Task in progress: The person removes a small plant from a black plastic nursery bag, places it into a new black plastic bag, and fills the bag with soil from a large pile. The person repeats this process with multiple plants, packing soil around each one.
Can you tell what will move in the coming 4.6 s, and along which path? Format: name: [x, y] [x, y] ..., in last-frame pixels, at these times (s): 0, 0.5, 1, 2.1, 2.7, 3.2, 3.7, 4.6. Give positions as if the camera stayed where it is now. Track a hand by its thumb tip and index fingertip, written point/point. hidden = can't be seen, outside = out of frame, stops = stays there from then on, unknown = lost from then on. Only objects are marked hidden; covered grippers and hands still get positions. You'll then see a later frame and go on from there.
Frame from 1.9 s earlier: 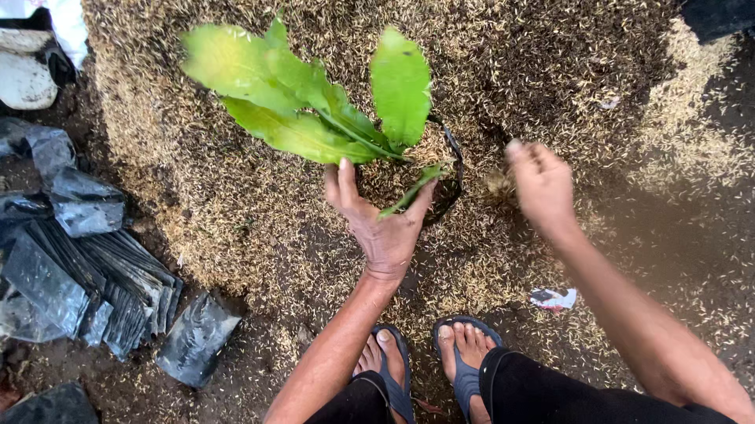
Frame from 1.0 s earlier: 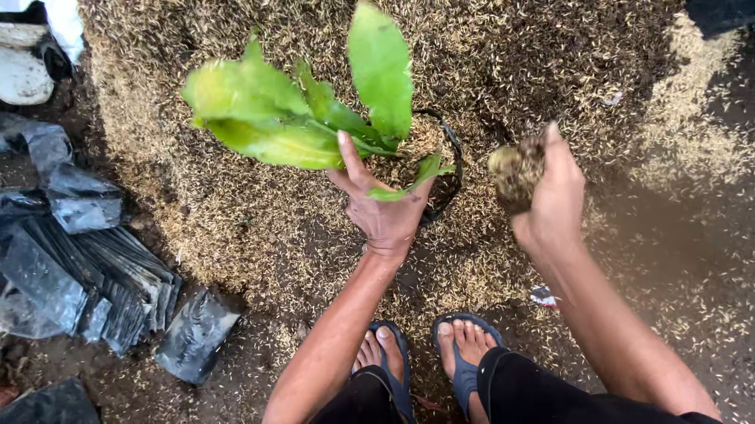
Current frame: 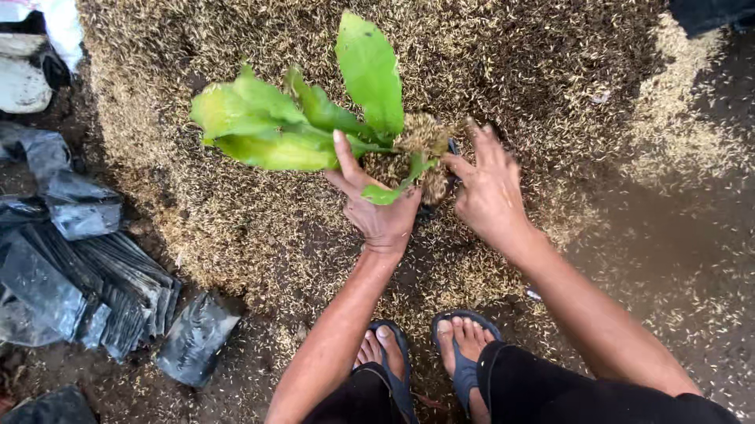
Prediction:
green leafy plant in a soil-filled black nursery bag: [401, 152] [400, 148] [396, 149] [394, 152] [410, 159] [407, 171] [391, 172] [395, 165]
left hand: [420, 168]/[329, 145] [410, 171]/[324, 139] [411, 171]/[325, 145] [381, 210]/[377, 211] [345, 176]/[346, 185] [304, 46]/[371, 49] [394, 192]/[415, 157] [320, 127]/[366, 106]
right hand: [480, 185]/[453, 160] [462, 205]/[445, 181] [480, 170]/[456, 145] [395, 108]/[417, 113] [469, 156]/[475, 153] [494, 197]/[511, 192] [395, 81]/[384, 88] [404, 136]/[390, 129]

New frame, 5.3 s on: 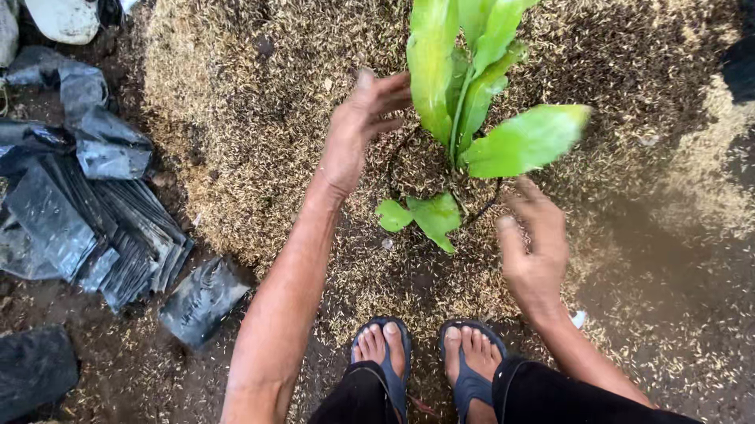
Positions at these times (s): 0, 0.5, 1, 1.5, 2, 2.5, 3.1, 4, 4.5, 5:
green leafy plant in a soil-filled black nursery bag: [451, 167] [440, 160] [434, 169] [430, 180] [423, 170] [409, 178] [409, 178] [409, 178] [405, 171] [402, 169]
left hand: [362, 83]/[402, 78] [384, 167]/[378, 179] [436, 236]/[375, 181] [443, 207]/[366, 165] [445, 205]/[365, 162] [378, 278]/[358, 266] [438, 334]/[429, 317] [341, 177]/[338, 168] [342, 156]/[355, 145] [349, 177]/[354, 165]
right hand: [505, 217]/[510, 195] [493, 171]/[492, 187] [501, 233]/[520, 202] [511, 249]/[510, 243] [474, 235]/[451, 212] [512, 287]/[527, 259] [528, 149]/[536, 124] [472, 129]/[469, 107] [464, 245]/[459, 230] [471, 157]/[457, 152]

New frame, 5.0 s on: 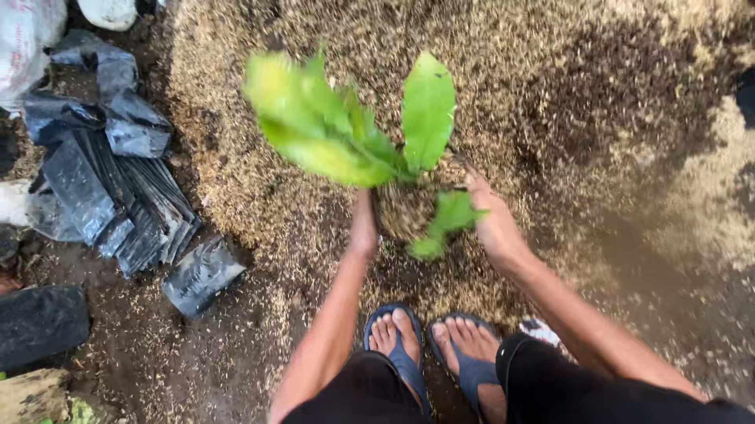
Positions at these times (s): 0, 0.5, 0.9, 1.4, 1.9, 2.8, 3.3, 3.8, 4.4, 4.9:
green leafy plant in a soil-filled black nursery bag: [413, 183] [413, 182] [412, 185] [409, 181] [397, 190] [375, 190] [392, 183] [408, 176] [398, 188] [401, 185]
left hand: [362, 185]/[367, 172] [400, 204]/[377, 186] [393, 224]/[374, 214] [397, 226]/[381, 241] [362, 227]/[360, 224] [342, 224]/[349, 223] [383, 199]/[343, 183] [378, 181]/[373, 172] [375, 189]/[366, 173] [373, 212]/[357, 211]
right hand: [481, 179]/[468, 171] [456, 167]/[448, 154] [443, 263]/[435, 244] [487, 158]/[494, 162] [451, 175]/[464, 184] [371, 201]/[368, 185] [480, 197]/[478, 170] [428, 140]/[422, 116] [445, 156]/[437, 143] [445, 162]/[459, 168]

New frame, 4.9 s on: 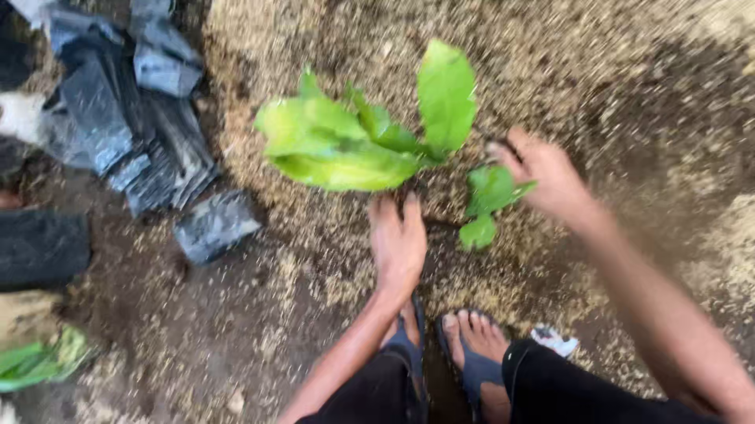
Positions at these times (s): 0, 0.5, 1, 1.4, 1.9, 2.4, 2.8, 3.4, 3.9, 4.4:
green leafy plant in a soil-filled black nursery bag: [441, 167] [462, 155] [460, 167] [459, 157] [463, 145] [475, 164] [453, 176] [123, 406] outside outside
left hand: [411, 191]/[390, 186] [406, 164]/[405, 157] [435, 163]/[388, 144] [461, 178]/[383, 143] [422, 184]/[405, 199] [434, 176]/[410, 188] [421, 214]/[420, 214] outside outside outside
right hand: [494, 151]/[506, 160] [522, 168]/[524, 183] [493, 156]/[488, 132] [509, 155]/[513, 137] [512, 144]/[525, 155] [526, 172]/[542, 174] [492, 204]/[501, 203] [164, 338]/[193, 316] outside outside

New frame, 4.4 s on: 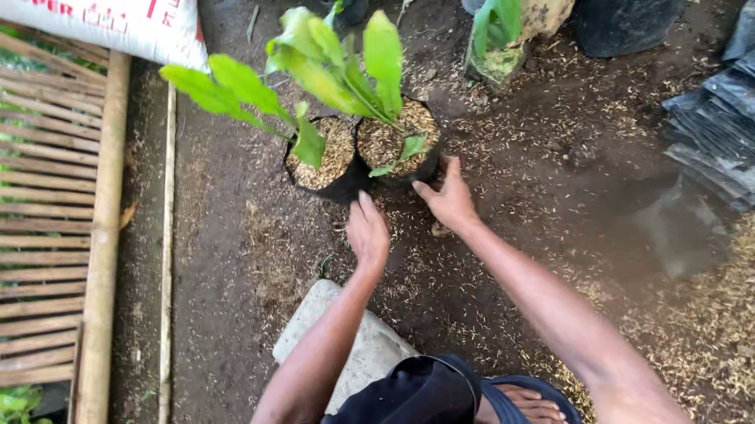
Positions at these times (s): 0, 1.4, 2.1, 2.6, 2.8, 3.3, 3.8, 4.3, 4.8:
green leafy plant in a soil-filled black nursery bag: [396, 132] [408, 152] [408, 152] [408, 152] [408, 152] hidden hidden hidden hidden
empty black plastic nursery bag: hidden hidden outside [718, 340] [730, 367] outside outside outside outside
stack of flat black plastic bags: [714, 130] [714, 130] outside [705, 246] [732, 241] outside stops
left hand: [363, 194]/[371, 207] [686, 197]/[669, 199] [648, 237]/[624, 215] [673, 296]/[671, 263] [691, 270]/[687, 234] outside outside outside outside
right hand: [419, 182]/[445, 153] outside outside [670, 398]/[680, 389] outside outside outside outside outside

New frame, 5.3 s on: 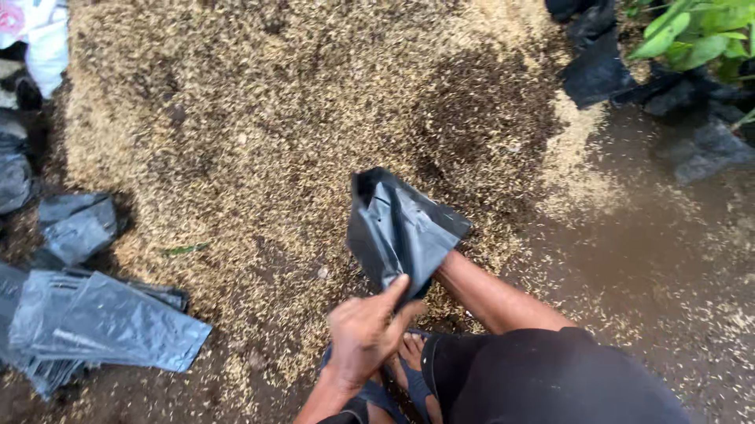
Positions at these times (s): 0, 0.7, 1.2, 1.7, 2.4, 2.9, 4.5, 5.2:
empty black plastic nursery bag: [401, 230] [366, 243] [340, 238] [409, 244] [399, 239] [409, 244] [324, 234] [307, 233]
left hand: [417, 312]/[403, 280] [303, 251]/[297, 238] [285, 252]/[280, 242] [330, 250]/[321, 241] [325, 248]/[319, 217] [325, 224]/[333, 201] [307, 239]/[308, 207] [275, 250]/[271, 216]
right hand: [369, 214]/[364, 211] [403, 218]/[363, 225] [388, 242]/[377, 230] [398, 263]/[392, 243] [394, 256]/[387, 243] [393, 247]/[386, 238] [260, 77]/outside [343, 112]/[353, 95]

